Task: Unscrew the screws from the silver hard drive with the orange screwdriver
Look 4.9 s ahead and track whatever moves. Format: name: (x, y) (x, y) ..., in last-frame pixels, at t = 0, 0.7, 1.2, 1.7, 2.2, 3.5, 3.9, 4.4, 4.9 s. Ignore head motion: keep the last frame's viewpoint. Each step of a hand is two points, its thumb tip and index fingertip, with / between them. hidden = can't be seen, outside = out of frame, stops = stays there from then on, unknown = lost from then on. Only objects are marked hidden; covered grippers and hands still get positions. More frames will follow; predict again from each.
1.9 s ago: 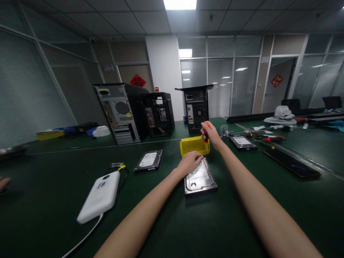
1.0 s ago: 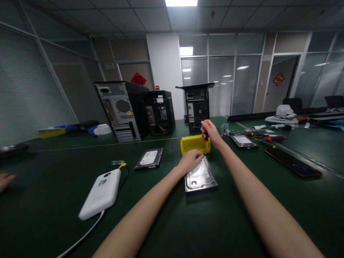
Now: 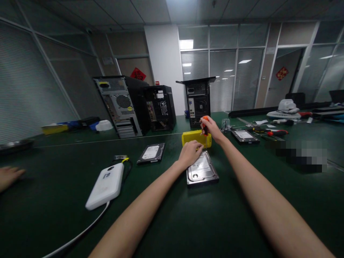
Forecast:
left hand: (204, 147)/(204, 149) (197, 143)/(200, 146) (185, 168)/(186, 163) (184, 169)/(184, 167) (182, 166)/(181, 166) (179, 167)/(180, 165) (182, 168)/(181, 168) (186, 162)/(186, 161) (185, 165)/(189, 161)

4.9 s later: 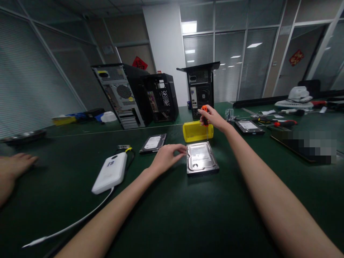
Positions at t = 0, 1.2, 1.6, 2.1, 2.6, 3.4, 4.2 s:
left hand: (184, 155)/(188, 151) (180, 160)/(180, 159) (179, 160)/(178, 160) (189, 155)/(188, 156) (189, 156)/(189, 156) (188, 156)/(188, 156) (185, 152)/(187, 154)

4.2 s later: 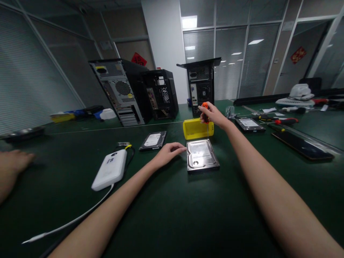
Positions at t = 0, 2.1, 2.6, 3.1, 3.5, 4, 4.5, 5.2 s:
orange and black screwdriver: (206, 120) (220, 157) (220, 157) (220, 157) (220, 157) (222, 150) (222, 143) (225, 142)
left hand: (185, 149)/(187, 151) (189, 153)/(185, 162) (189, 155)/(185, 165) (189, 154)/(183, 163) (188, 150)/(182, 161) (189, 152)/(184, 160) (188, 151)/(186, 156) (189, 152)/(189, 154)

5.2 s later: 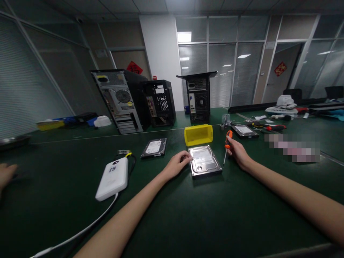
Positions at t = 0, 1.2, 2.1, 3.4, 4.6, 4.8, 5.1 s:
orange and black screwdriver: (227, 146) (228, 148) (228, 147) (196, 141) (196, 142) (195, 142) (191, 141)
right hand: (227, 137)/(226, 144) (228, 138)/(227, 144) (229, 138)/(228, 144) (198, 135)/(199, 135) (197, 138)/(198, 137) (195, 139)/(195, 137) (190, 143)/(189, 142)

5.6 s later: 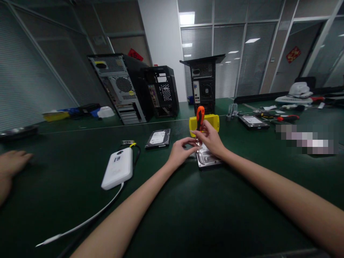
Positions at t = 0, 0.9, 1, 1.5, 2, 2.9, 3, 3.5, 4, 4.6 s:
orange and black screwdriver: (199, 129) (194, 129) (194, 129) (195, 129) (196, 129) (193, 130) (192, 132) (194, 130) stops
right hand: (193, 133)/(198, 130) (192, 133)/(194, 134) (192, 133)/(196, 134) (192, 135)/(195, 133) (193, 131)/(194, 134) (191, 134)/(189, 133) (190, 134)/(188, 133) (192, 133)/(191, 133) (191, 133)/(193, 133) (190, 134)/(195, 134)

